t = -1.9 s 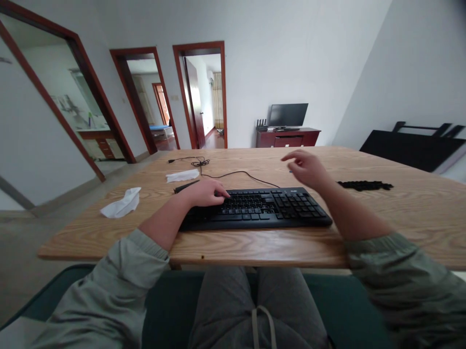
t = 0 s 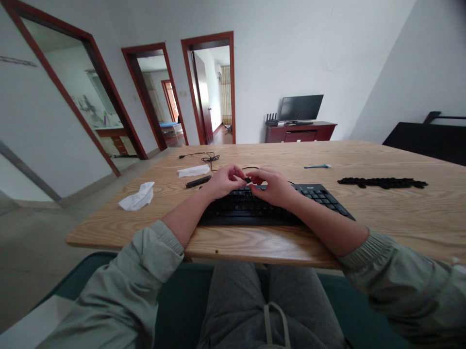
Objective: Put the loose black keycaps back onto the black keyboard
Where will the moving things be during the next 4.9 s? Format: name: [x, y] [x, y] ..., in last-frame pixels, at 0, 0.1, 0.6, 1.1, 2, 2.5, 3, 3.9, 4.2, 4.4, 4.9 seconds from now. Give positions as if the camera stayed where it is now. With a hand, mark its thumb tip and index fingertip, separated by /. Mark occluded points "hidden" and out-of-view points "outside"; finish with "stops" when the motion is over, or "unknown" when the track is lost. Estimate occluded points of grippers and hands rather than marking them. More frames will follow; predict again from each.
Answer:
black keycap: [248, 180] [247, 182] [248, 185] [247, 185] [247, 185] [248, 194] [245, 193] [246, 193] [246, 193] [246, 193] hidden
left hand: [248, 183]/[243, 178] [247, 184]/[243, 177] [248, 187]/[247, 178] [248, 184]/[245, 174] [244, 184]/[244, 178] [235, 177]/[235, 174] [242, 196]/[246, 195] [241, 195]/[247, 194] [241, 195]/[248, 193] [242, 196]/[249, 193] [242, 198]/[246, 198]
right hand: [252, 187]/[245, 180] [252, 187]/[244, 181] [248, 190]/[246, 185] [249, 191]/[248, 185] [251, 191]/[244, 188] [251, 196]/[247, 197] [251, 196]/[246, 197] [253, 196]/[245, 196] [254, 196]/[245, 196] [254, 196]/[246, 196] [256, 200]/[247, 199]

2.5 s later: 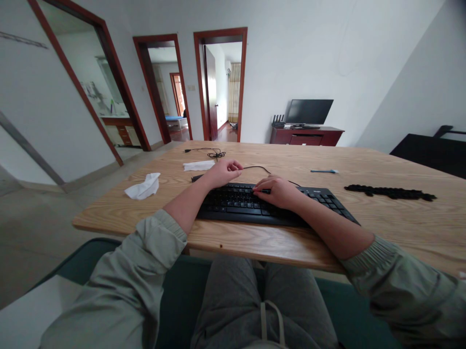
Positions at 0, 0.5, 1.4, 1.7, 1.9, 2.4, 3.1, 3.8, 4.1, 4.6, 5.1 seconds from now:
black keycap: hidden hidden hidden hidden hidden hidden [368, 195] [276, 180] [258, 188] [262, 191] [266, 192]
left hand: [242, 174]/[242, 171] [247, 193]/[252, 193] [247, 193]/[253, 191] [247, 192]/[253, 191] [248, 193]/[254, 191] [248, 195]/[251, 196] [240, 177]/[245, 180] [242, 175]/[243, 174] [229, 162]/[229, 165] [228, 166]/[229, 156] [227, 166]/[229, 155]
right hand: [256, 194]/[252, 195] [257, 194]/[251, 195] [259, 194]/[251, 194] [259, 194]/[251, 194] [259, 194]/[252, 194] [262, 198]/[252, 197] [374, 199]/[368, 196] [281, 183]/[275, 178] [261, 191]/[255, 188] [269, 195]/[260, 192] [269, 196]/[264, 190]

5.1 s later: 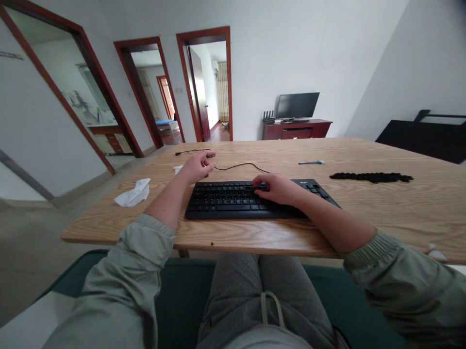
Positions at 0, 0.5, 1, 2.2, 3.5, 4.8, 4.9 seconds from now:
left hand: [215, 166]/[216, 155] [216, 167]/[217, 157] [216, 167]/[217, 158] [215, 166]/[217, 159] [216, 167]/[218, 163] [239, 191]/[248, 191] [240, 191]/[249, 191]

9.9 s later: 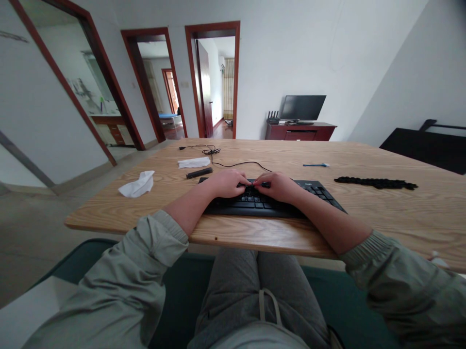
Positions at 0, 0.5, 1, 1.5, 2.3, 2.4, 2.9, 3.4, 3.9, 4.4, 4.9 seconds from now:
black keycap: hidden hidden hidden hidden [373, 187] [372, 187] [288, 178] [261, 185] [261, 187] [258, 185] [263, 186]
right hand: [258, 188]/[251, 187] [258, 189]/[251, 188] [258, 190]/[252, 189] [263, 189]/[254, 189] [374, 189]/[376, 188] [371, 188]/[375, 188] [291, 180]/[285, 178] [266, 190]/[261, 188] [264, 191]/[260, 187] [261, 189]/[256, 185] [268, 191]/[260, 187]

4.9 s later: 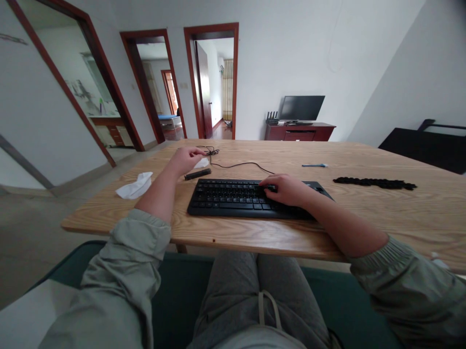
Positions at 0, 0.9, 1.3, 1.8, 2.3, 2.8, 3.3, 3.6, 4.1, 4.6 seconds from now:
left hand: [204, 158]/[206, 156] [199, 165]/[200, 164] stops
right hand: [266, 192]/[259, 188] [259, 189]/[256, 190] [260, 189]/[256, 191] [263, 190]/[258, 190] [260, 189]/[254, 188] [261, 189]/[255, 189] [264, 192]/[255, 191] [277, 184]/[264, 181] [405, 192]/[399, 189] [386, 192]/[385, 192]

